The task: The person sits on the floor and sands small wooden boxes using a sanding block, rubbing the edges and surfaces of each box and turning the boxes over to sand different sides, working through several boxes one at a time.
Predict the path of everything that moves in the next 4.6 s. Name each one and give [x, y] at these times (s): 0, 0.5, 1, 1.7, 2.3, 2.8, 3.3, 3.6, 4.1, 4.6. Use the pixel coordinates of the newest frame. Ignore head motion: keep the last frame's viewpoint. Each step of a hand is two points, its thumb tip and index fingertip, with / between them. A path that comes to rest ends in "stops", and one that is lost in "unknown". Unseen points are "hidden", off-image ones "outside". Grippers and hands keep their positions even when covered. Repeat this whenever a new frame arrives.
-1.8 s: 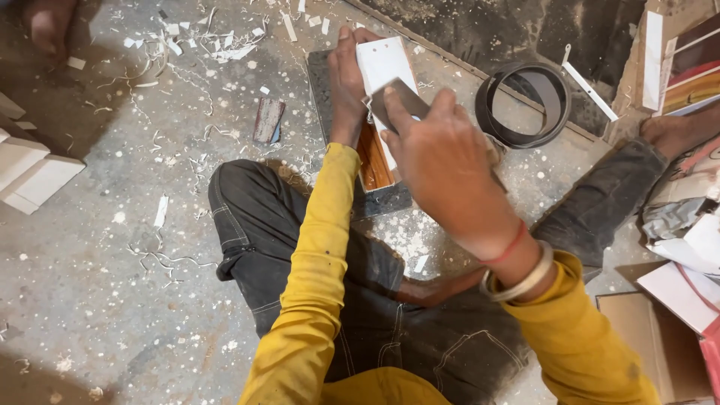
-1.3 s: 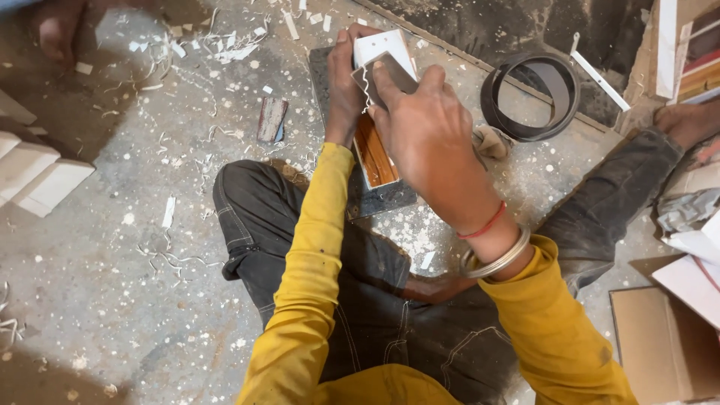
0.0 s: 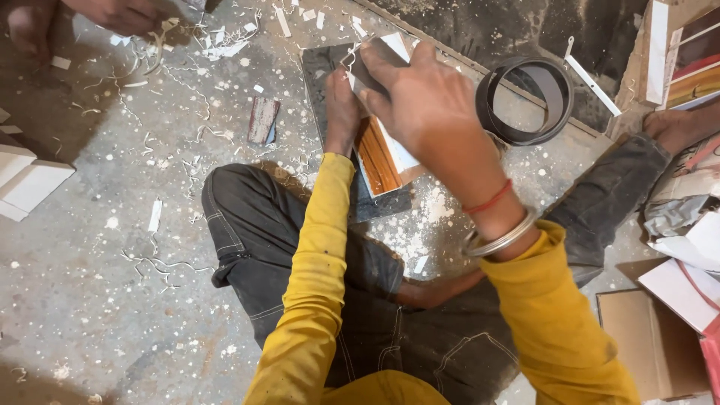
small white and orange wooden box: [388, 116] [402, 112] [412, 85] [437, 96] [441, 75] [490, 69] [457, 72] [446, 72] [459, 70] [458, 62]
flat dark metal scraper blade: [380, 68] [389, 57] [423, 6] [445, 5] outside [598, 12] [522, 105] [504, 113] [513, 98] [538, 137]
left hand: [340, 67]/[361, 68] [361, 62]/[371, 56] [357, 8]/[384, 4] [408, 24]/[405, 16] [390, 20]/[409, 16] [443, 35]/outside [422, 27]/outside outside outside outside
right hand: [371, 100]/[371, 52] [386, 88]/[376, 24] [397, 58]/outside [417, 58]/outside [433, 49]/outside [539, 57]/outside [480, 139]/[527, 88] [467, 134]/[514, 87] [490, 106]/[511, 86] [532, 169]/[538, 117]

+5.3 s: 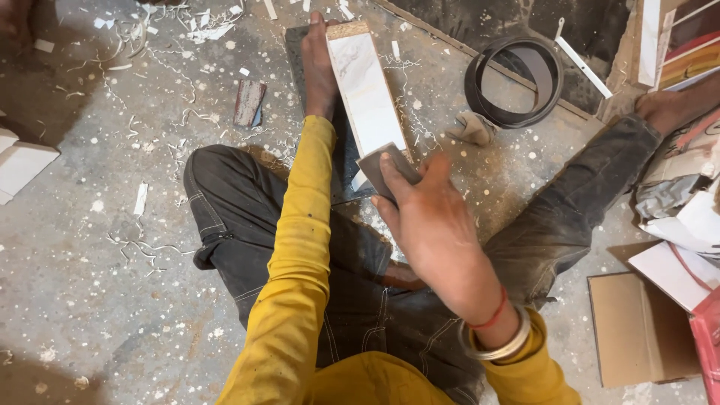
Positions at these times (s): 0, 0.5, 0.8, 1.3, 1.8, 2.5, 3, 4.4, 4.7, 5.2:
small white and orange wooden box: [367, 99] [349, 85] [349, 87] [359, 83] [358, 83] [371, 96] [386, 102] [338, 35] [337, 20] [360, 43]
flat dark metal scraper blade: [391, 177] [344, 132] [349, 137] [326, 108] [356, 99] [373, 100] [365, 55] [386, 52] [387, 28] [424, 53]
left hand: [314, 21]/[346, 44] [301, 21]/[330, 27] [303, 21]/[335, 34] [339, 39]/[358, 45] [321, 24]/[350, 34] [332, 31]/[354, 49] [346, 26]/[373, 39] outside [305, 39]/[290, 18] [326, 86]/[303, 66]
right hand: [380, 203]/[385, 159] [338, 158]/[343, 120] [340, 162]/[343, 115] [325, 132]/[324, 87] [346, 118]/[357, 70] [370, 123]/[374, 81] [355, 82]/[364, 35] [379, 73]/[398, 41] [340, 66]/outside [369, 82]/[440, 22]

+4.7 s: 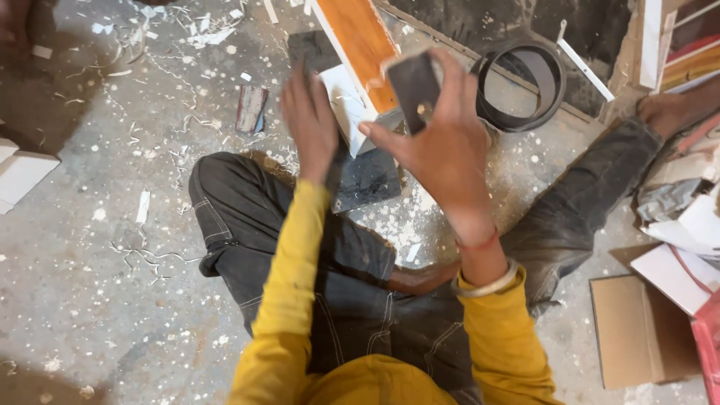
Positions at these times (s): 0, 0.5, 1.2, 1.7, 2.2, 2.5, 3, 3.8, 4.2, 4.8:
small white and orange wooden box: [356, 70] [379, 90] [368, 107] [372, 102] [377, 97] [383, 102] [387, 93] [395, 120] [402, 98] [398, 126]
flat dark metal scraper blade: [416, 92] [454, 111] [423, 146] [427, 141] [428, 147] [428, 147] [407, 172] [387, 68] [410, 169] [384, 71]
left hand: [318, 82]/[301, 59] [340, 127]/[314, 106] [342, 116]/[330, 84] [339, 95]/[336, 90] [376, 122]/[353, 91] [344, 68]/[342, 59] [334, 12]/[382, 31] [348, 35]/[401, 35] [359, 34]/[401, 36] [359, 44]/[411, 43]
right hand: [363, 129]/[435, 47] [392, 138]/[473, 82] [372, 162]/[451, 102] [378, 157]/[454, 100] [376, 161]/[450, 111] [380, 159]/[453, 108] [398, 199]/[406, 143] [375, 87]/[387, 48] [413, 201]/[419, 151] [377, 84]/[393, 51]

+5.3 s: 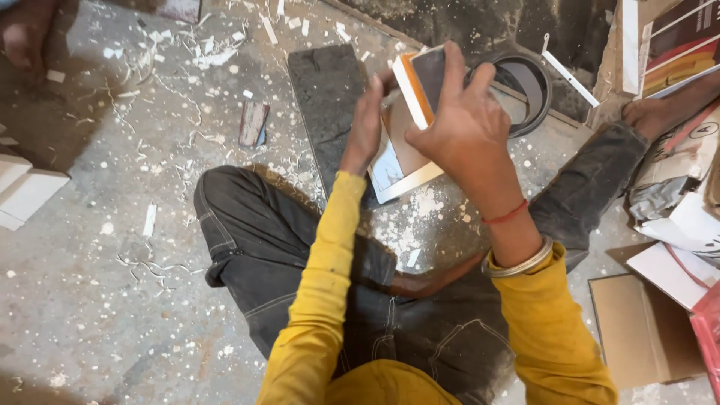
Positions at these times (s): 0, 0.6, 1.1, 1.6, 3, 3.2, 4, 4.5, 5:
small white and orange wooden box: [407, 129] [399, 137] [351, 162] [374, 112] [374, 125] [376, 121] [396, 115] [391, 120] [391, 120]
flat dark metal scraper blade: [432, 79] [444, 86] [402, 104] [413, 112] [418, 170] [419, 171] [421, 172] [420, 204] [406, 210]
left hand: [373, 82]/[396, 67] [375, 116]/[367, 113] [349, 106]/[343, 118] [385, 160]/[338, 85] [335, 135]/[328, 133] [371, 137]/[378, 133] [376, 105]/[374, 112] [401, 65]/[348, 18] [389, 185]/[388, 184]
right hand: [407, 134]/[452, 38] [443, 116]/[461, 60] [380, 117]/[415, 76] [397, 121]/[422, 100] [397, 170]/[433, 150] [397, 169]/[434, 150] [403, 176]/[432, 148] [406, 214]/[427, 184] [403, 227]/[397, 196]

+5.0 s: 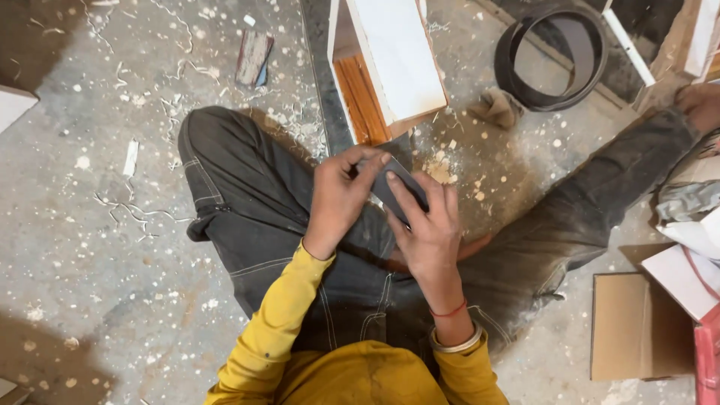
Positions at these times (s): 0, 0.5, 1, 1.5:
small white and orange wooden box: [385, 65] [385, 65] [385, 65] [418, 28]
flat dark metal scraper blade: [401, 194] [445, 168] [383, 161] [398, 134]
left hand: [382, 158]/[382, 155] [356, 170]/[359, 178] unknown
right hand: [393, 213]/[391, 175] [420, 186]/[447, 149] [374, 191]/[378, 150] [390, 159]/[396, 120]

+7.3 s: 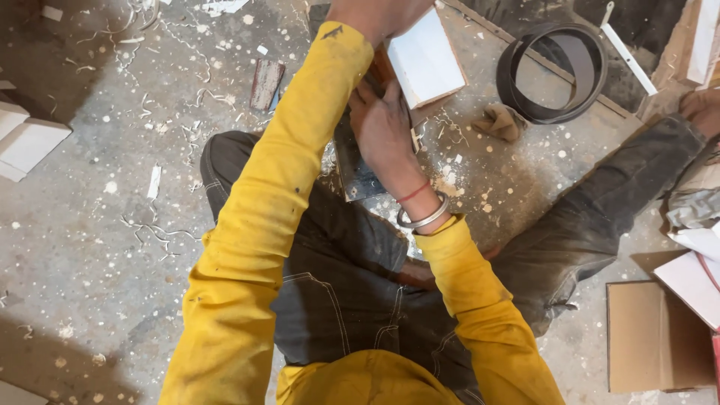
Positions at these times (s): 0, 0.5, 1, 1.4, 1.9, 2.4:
small white and orange wooden box: hidden hidden [403, 61] [408, 56] [409, 82] [396, 104]
flat dark metal scraper blade: [371, 84] [374, 87] [421, 156] [453, 164] [468, 107] [430, 78]
right hand: [358, 115]/[347, 90] [352, 109]/[346, 85] [406, 171]/[422, 138] [439, 177]/[468, 142] [423, 119]/[469, 73] [426, 103]/[409, 46]

